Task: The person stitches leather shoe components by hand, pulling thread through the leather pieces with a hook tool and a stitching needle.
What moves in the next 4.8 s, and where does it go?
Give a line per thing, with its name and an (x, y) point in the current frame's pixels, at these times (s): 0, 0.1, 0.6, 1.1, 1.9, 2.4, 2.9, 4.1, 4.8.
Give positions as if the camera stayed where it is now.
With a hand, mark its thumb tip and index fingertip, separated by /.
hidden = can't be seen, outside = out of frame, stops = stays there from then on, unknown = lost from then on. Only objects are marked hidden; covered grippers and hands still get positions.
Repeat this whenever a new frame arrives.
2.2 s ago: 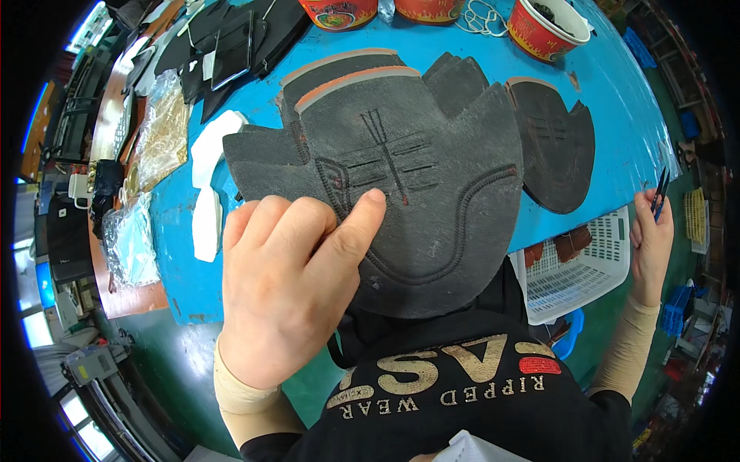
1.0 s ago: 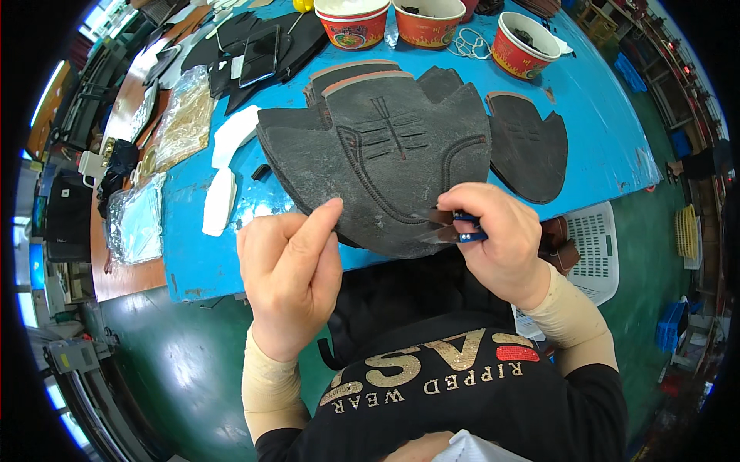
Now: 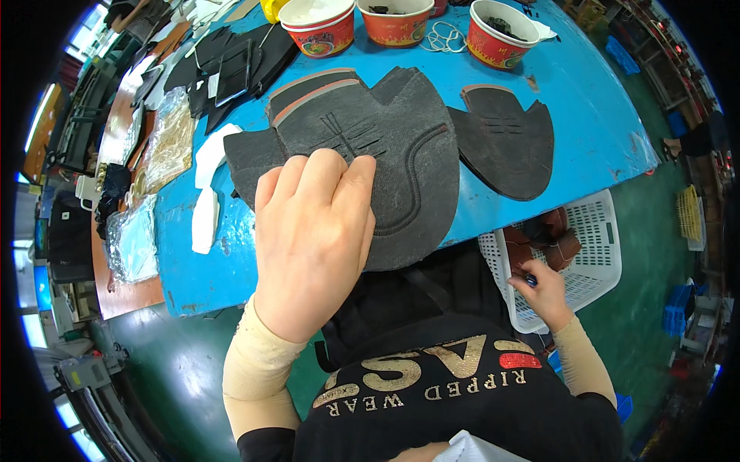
blue thread snips: (528, 278) (546, 271) (418, 140) (428, 130) (543, 133) (578, 139) stops
black leather shoe upper: (376, 167) (376, 167) (376, 167) (376, 167) (376, 167) (349, 177) (517, 117) (495, 125) (495, 125)
stack of black leather shoe uppers: hidden hidden hidden hidden hidden (305, 124) (305, 124) (349, 164) (349, 163)
small bundle of black strips: hidden hidden hidden hidden hidden hidden hidden (256, 236) (268, 225)
left hand: (349, 202)/(369, 163) (353, 202)/(373, 164) (357, 202)/(369, 167) (358, 206)/(370, 164) (261, 225)/(261, 212) (281, 231)/(280, 215) (270, 235)/(269, 214) (247, 233)/(256, 213) (279, 222)/(262, 217)
right hand: (516, 276)/(524, 271) (521, 266)/(529, 260) (390, 153)/(403, 133) (394, 131)/(405, 120) (537, 121)/(540, 106) (434, 156)/(458, 126) (578, 112)/(584, 110) (421, 227)/(420, 220) (414, 245)/(399, 220)

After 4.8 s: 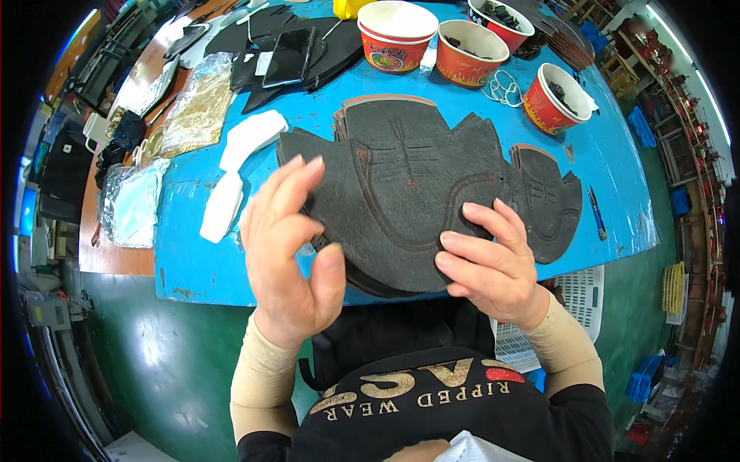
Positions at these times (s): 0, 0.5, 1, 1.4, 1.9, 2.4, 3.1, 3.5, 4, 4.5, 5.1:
small bundle of black strips: (317, 241) (301, 211) (388, 228) (392, 261) (395, 295) hidden hidden hidden hidden hidden hidden
thin black strip: hidden hidden hidden hidden hidden (441, 154) (413, 159) (409, 159) (414, 156) (412, 158) (412, 152)
left hand: (331, 242)/(312, 231) (302, 226)/(297, 192) (373, 246)/(386, 199) (410, 323)/(413, 279) (412, 307)/(408, 279) (395, 274)/(382, 239) (388, 272)/(389, 249) (351, 234)/(358, 221) (382, 221)/(390, 212) (379, 227)/(382, 222) (374, 229)/(385, 206)
right hand: (445, 288)/(440, 263) (449, 300)/(448, 282) (412, 247)/(424, 216) (415, 306)/(426, 272) (428, 290)/(465, 252) (462, 172)/(488, 146) (437, 166)/(447, 141) (432, 164)/(445, 138) (431, 163)/(442, 139) (467, 176)/(438, 155) (490, 196)/(473, 166)

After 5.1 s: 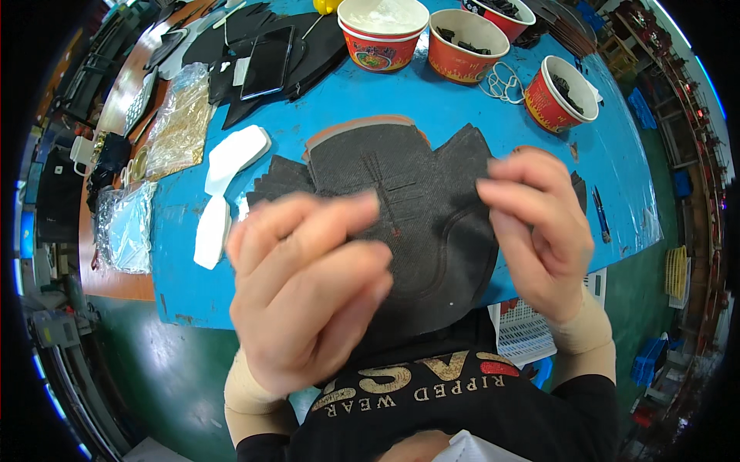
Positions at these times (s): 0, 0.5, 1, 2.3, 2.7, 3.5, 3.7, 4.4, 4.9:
small bundle of black strips: hidden (395, 361) (390, 355) (352, 291) (366, 324) hidden hidden hidden hidden
left hand: (363, 274)/(372, 256) (412, 368)/(401, 339) (406, 373)/(387, 341) (363, 298)/(343, 263) (372, 331)/(370, 315) (334, 296)/(336, 285) (339, 282)/(340, 272) unknown
right hand: (491, 222)/(473, 198) (410, 353)/(419, 351) (405, 355)/(420, 324) (374, 291)/(409, 235) (390, 324)/(387, 313) (396, 195)/(391, 189) (399, 195)/(391, 191) (418, 217)/(404, 206) (425, 214)/(411, 203)

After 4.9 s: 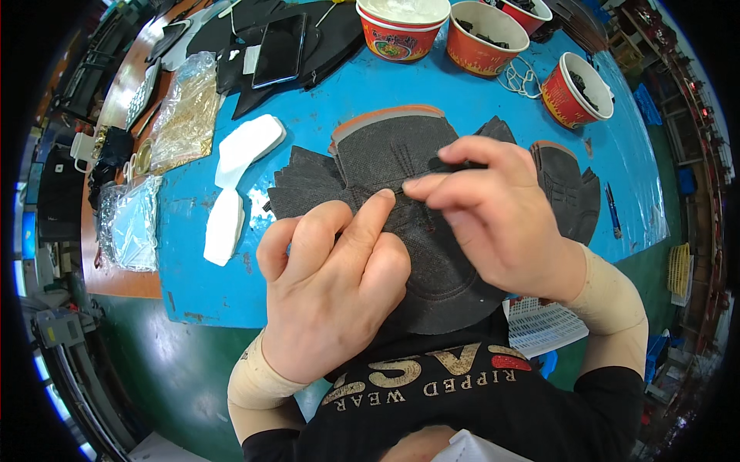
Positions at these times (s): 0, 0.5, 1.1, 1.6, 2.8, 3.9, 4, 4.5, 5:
small bundle of black strips: hidden hidden (329, 298) (421, 356) hidden hidden hidden (415, 326) hidden
left hand: (375, 259)/(378, 252) (377, 251)/(375, 242) (329, 297)/(333, 293) (431, 370)/(442, 357) (416, 271)/(421, 254) (420, 276)/(431, 252) (426, 331)/(440, 304) (391, 342)/(411, 290) (422, 356)/(432, 335)
right hand: (455, 208)/(444, 196) (445, 234)/(427, 214) (439, 189)/(421, 186) (438, 373)/(434, 367) (459, 190)/(452, 181) (514, 202)/(501, 182) (512, 265)/(515, 244) (431, 319)/(442, 281) (432, 341)/(448, 334)

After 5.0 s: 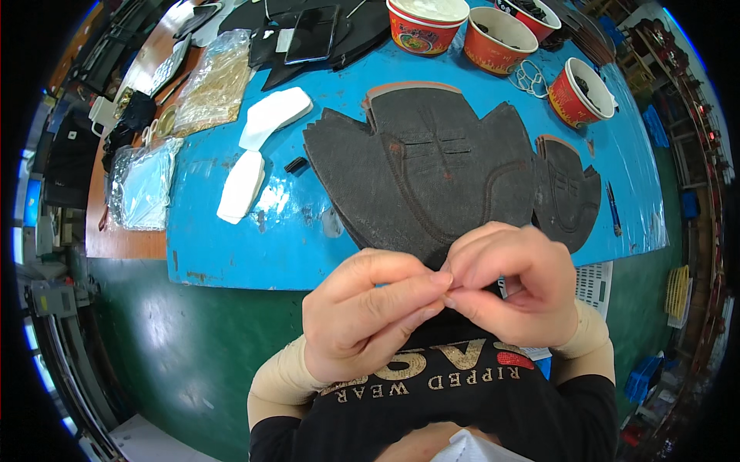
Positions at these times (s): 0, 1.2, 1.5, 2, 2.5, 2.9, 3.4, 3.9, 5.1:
left hand: (433, 310)/(447, 277) (433, 308)/(450, 269) (409, 284)/(418, 253) (418, 275)/(427, 249) (402, 266)/(411, 240) (394, 264)/(405, 241) (399, 234)/(407, 209) (398, 233)/(405, 208) (392, 231)/(404, 210)
right hand: (444, 292)/(462, 278) (459, 303)/(481, 252) (470, 279)/(501, 219) (443, 268)/(468, 246) (459, 160)/(477, 128) (442, 163)/(455, 140) (462, 152)/(468, 119) (466, 207)/(454, 187) (469, 206)/(454, 186)

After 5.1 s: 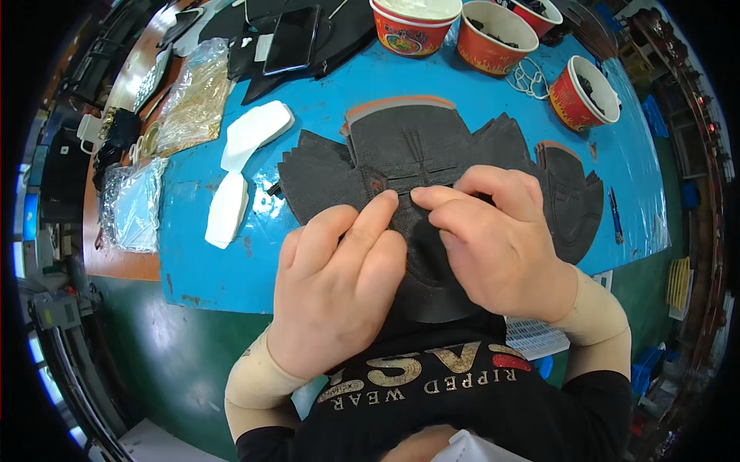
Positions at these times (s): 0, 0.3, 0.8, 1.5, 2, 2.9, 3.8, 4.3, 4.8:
small bundle of black strips: hidden hidden hidden (279, 212) (288, 205) (443, 335) (423, 340) hidden hidden
thin black strip: hidden hidden hidden hidden hidden hidden (481, 323) (450, 202) hidden
left hand: (377, 259)/(388, 241) (337, 290)/(346, 292) (352, 319)/(358, 319) (285, 212)/(273, 180) (258, 199)/(254, 180) (443, 347)/(449, 330) (453, 326)/(461, 307) (412, 293)/(430, 282) (430, 270)/(438, 255)
right hand: (460, 229)/(441, 216) (470, 204)/(453, 189) (483, 186)/(472, 167) (551, 254)/(556, 252) (505, 253)/(510, 252) (457, 338)/(479, 335) (481, 325)/(512, 306) (470, 206)/(481, 204) (476, 207)/(474, 198)

